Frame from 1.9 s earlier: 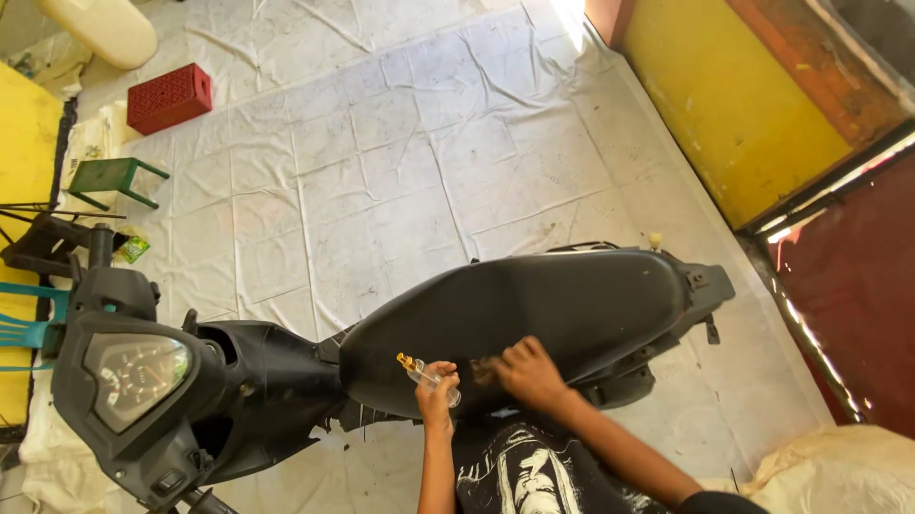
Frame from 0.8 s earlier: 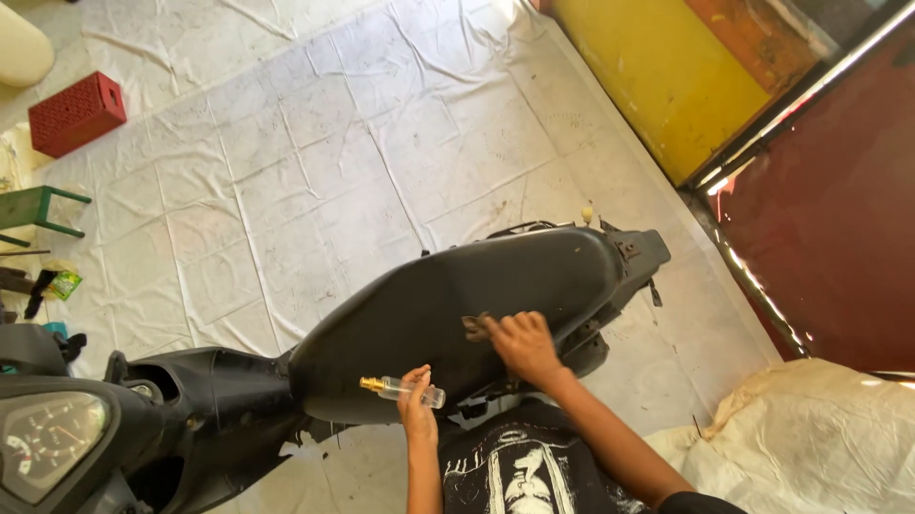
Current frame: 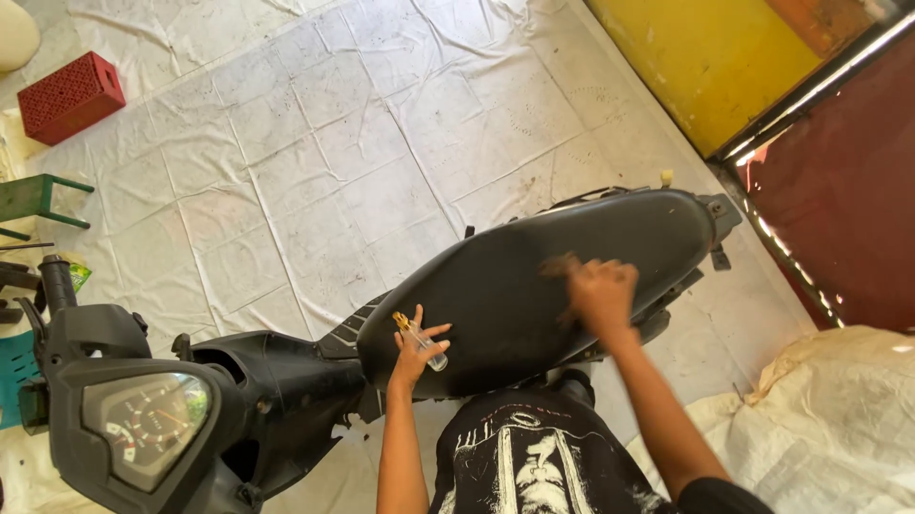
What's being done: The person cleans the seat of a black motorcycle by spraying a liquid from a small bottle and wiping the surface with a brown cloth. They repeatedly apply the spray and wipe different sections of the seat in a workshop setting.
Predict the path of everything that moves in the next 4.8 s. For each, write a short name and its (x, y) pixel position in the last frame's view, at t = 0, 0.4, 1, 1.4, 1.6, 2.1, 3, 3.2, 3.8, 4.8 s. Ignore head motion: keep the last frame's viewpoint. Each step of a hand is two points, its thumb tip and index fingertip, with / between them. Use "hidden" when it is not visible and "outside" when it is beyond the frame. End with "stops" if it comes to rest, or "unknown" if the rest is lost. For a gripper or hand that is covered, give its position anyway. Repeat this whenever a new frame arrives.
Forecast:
small clear spray bottle with gold nozzle: (420, 341) (421, 334) (415, 326) (419, 326) (424, 326) (424, 334) (488, 328) (451, 307) (465, 315) (434, 367)
brown cloth: (562, 270) (476, 310) (443, 328) (455, 319) (456, 326) (463, 317) (519, 269) (546, 237) (570, 321) (601, 260)
left hand: (448, 342)/(421, 305) (450, 341)/(454, 322) (444, 338)/(444, 309) (449, 329)/(439, 311) (456, 329)/(446, 311) (447, 339)/(433, 326) (501, 359)/(507, 342) (475, 326)/(472, 317) (469, 336)/(470, 323) (452, 369)/(427, 354)
right hand: (576, 268)/(577, 266) (482, 324)/(480, 310) (440, 333)/(446, 333) (454, 337)/(456, 318) (464, 330)/(459, 317) (489, 307)/(478, 300) (516, 215)/(496, 209) (594, 152)/(579, 144) (657, 253)/(644, 244) (590, 239)/(607, 207)

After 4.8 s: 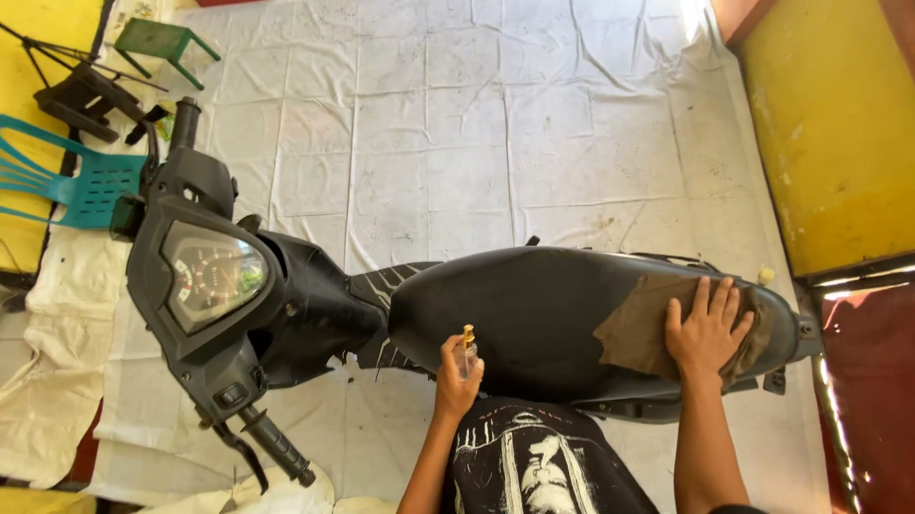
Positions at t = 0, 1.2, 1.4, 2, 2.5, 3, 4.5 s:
small clear spray bottle with gold nozzle: (465, 351) (463, 407) (458, 412) (453, 374) (448, 337) (432, 298) (420, 284)
brown cloth: (672, 328) (678, 328) (673, 326) (684, 318) (617, 351) (586, 334) (548, 314)
left hand: (481, 362)/(463, 336) (464, 406)/(451, 388) (459, 415)/(444, 399) (479, 377)/(477, 355) (460, 348)/(449, 307) (443, 300)/(434, 283) (435, 276)/(420, 274)
right hand: (671, 303)/(703, 280) (653, 314)/(646, 299) (650, 310)/(647, 296) (663, 330)/(667, 295) (527, 357)/(522, 333) (558, 330)/(574, 295) (465, 296)/(465, 272)

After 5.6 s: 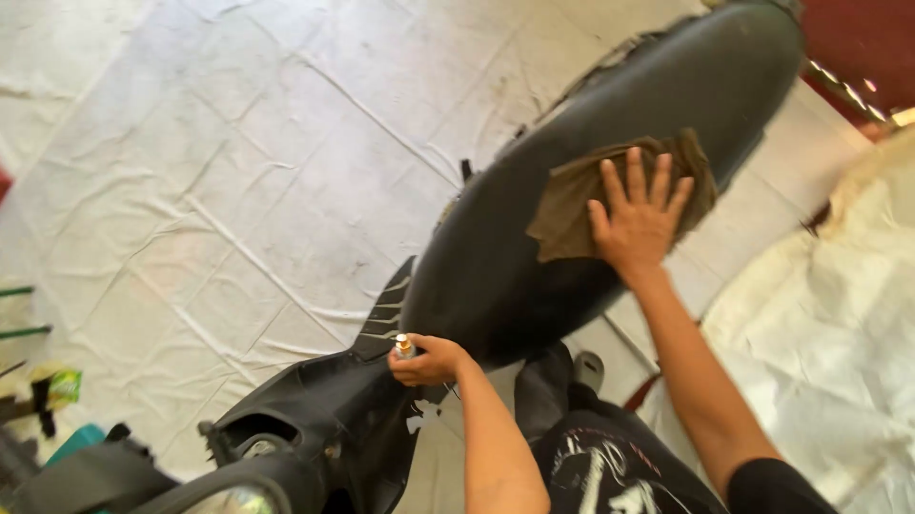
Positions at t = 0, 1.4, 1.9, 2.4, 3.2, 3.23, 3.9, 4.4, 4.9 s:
brown cloth: (615, 197) (641, 241) (624, 238) (571, 219) (662, 128) (635, 140) (592, 167) (689, 116) (663, 159)
left hand: (406, 336)/(395, 351) (413, 337)/(395, 350) (413, 338)/(395, 352) (412, 337)/(396, 349) (411, 339)/(396, 347) (410, 339)/(395, 347) (406, 343)/(390, 350) (410, 346)/(394, 355) (416, 353)/(399, 360)
right hand: (589, 203)/(601, 165) (544, 268)/(536, 242) (522, 283)/(501, 269) (589, 214)/(597, 187) (585, 176)/(591, 131) (576, 187)/(579, 145) (540, 223)/(543, 181) (612, 156)/(631, 115) (576, 192)/(587, 137)

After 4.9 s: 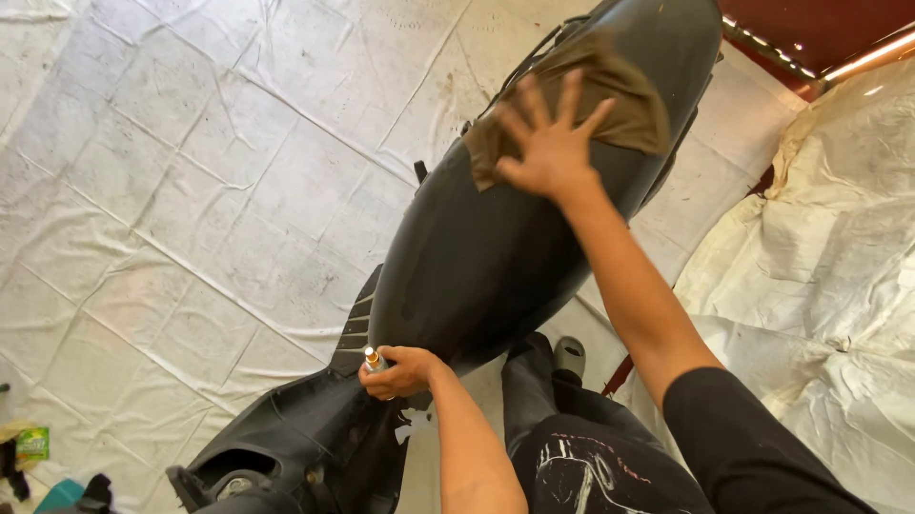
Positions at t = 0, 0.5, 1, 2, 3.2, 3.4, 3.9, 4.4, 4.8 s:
small clear spray bottle with gold nozzle: (376, 364) (374, 369) (372, 368) (369, 376) (372, 347) (374, 343) (374, 345) (372, 348) (360, 349)
brown cloth: (575, 114) (588, 64) (601, 119) (616, 88) (584, 91) (580, 139) (562, 170) (569, 138) (522, 207)
left hand: (380, 353)/(365, 364) (376, 356)/(365, 367) (375, 356)/(363, 367) (367, 365)/(360, 375) (383, 318)/(366, 332) (382, 317)/(368, 329) (385, 317)/(367, 332) (382, 317)/(364, 331) (374, 318)/(355, 331)
right hand: (499, 164)/(499, 105) (548, 72)/(576, 15) (559, 115)/(597, 65) (576, 123)/(588, 71) (574, 124)/(558, 77) (564, 186)/(551, 148) (527, 227)/(514, 192) (526, 186)/(507, 149) (516, 184)/(526, 144)

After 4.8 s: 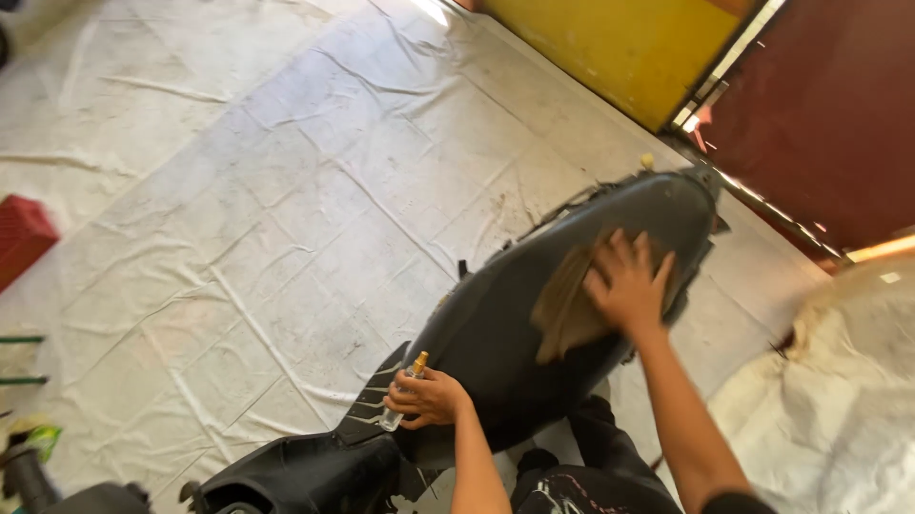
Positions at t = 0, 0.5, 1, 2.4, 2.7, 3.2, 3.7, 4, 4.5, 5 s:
small clear spray bottle with gold nozzle: (403, 393) (388, 389) (386, 382) (385, 386) (390, 389) stops
brown cloth: (586, 297) (609, 279) (626, 302) (563, 338) (568, 348) (598, 313) (561, 267) (463, 284) (444, 311) (501, 289)
left hand: (423, 367)/(405, 374) (406, 371)/(386, 369) (400, 368)/(383, 362) (399, 370)/(382, 369) (406, 371)/(387, 370) stops
right hand: (586, 276)/(600, 246) (596, 281)/(605, 255) (588, 333)/(600, 313) (543, 337)/(551, 312) (516, 395)/(519, 367) (542, 315)/(547, 296) (510, 270)/(506, 248) (447, 327)/(440, 310) (411, 350)/(410, 340) (448, 323)/(444, 307)

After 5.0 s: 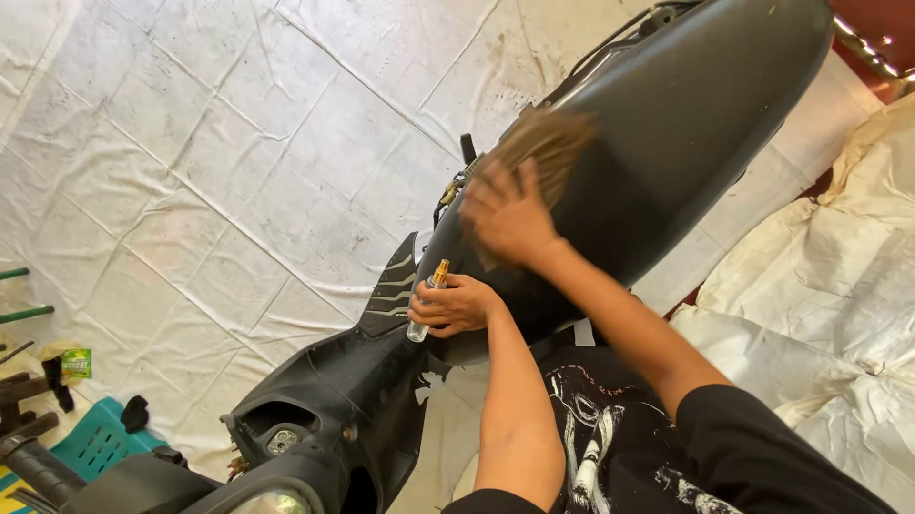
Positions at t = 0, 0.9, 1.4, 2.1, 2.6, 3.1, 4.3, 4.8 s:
small clear spray bottle with gold nozzle: (427, 301) (427, 309) (428, 313) (420, 315) (423, 329) (421, 325) (466, 340) (460, 351)
brown cloth: (529, 171) (590, 238) (704, 177) (639, 202) (680, 127) (702, 72) (612, 102) (602, 138)
left hand: (436, 278)/(422, 283) (437, 286)/(421, 292) (439, 290)/(422, 296) (430, 295)/(412, 299) (435, 307)/(418, 312) (430, 298)/(415, 307) (471, 333)/(450, 332) (469, 338)/(445, 337)
right hand: (473, 222)/(466, 204) (558, 256)/(557, 218) (637, 233)/(643, 180) (591, 252)/(551, 226) (615, 170)/(591, 130) (631, 113)/(625, 64) (592, 96)/(598, 54) (583, 136)/(576, 99)

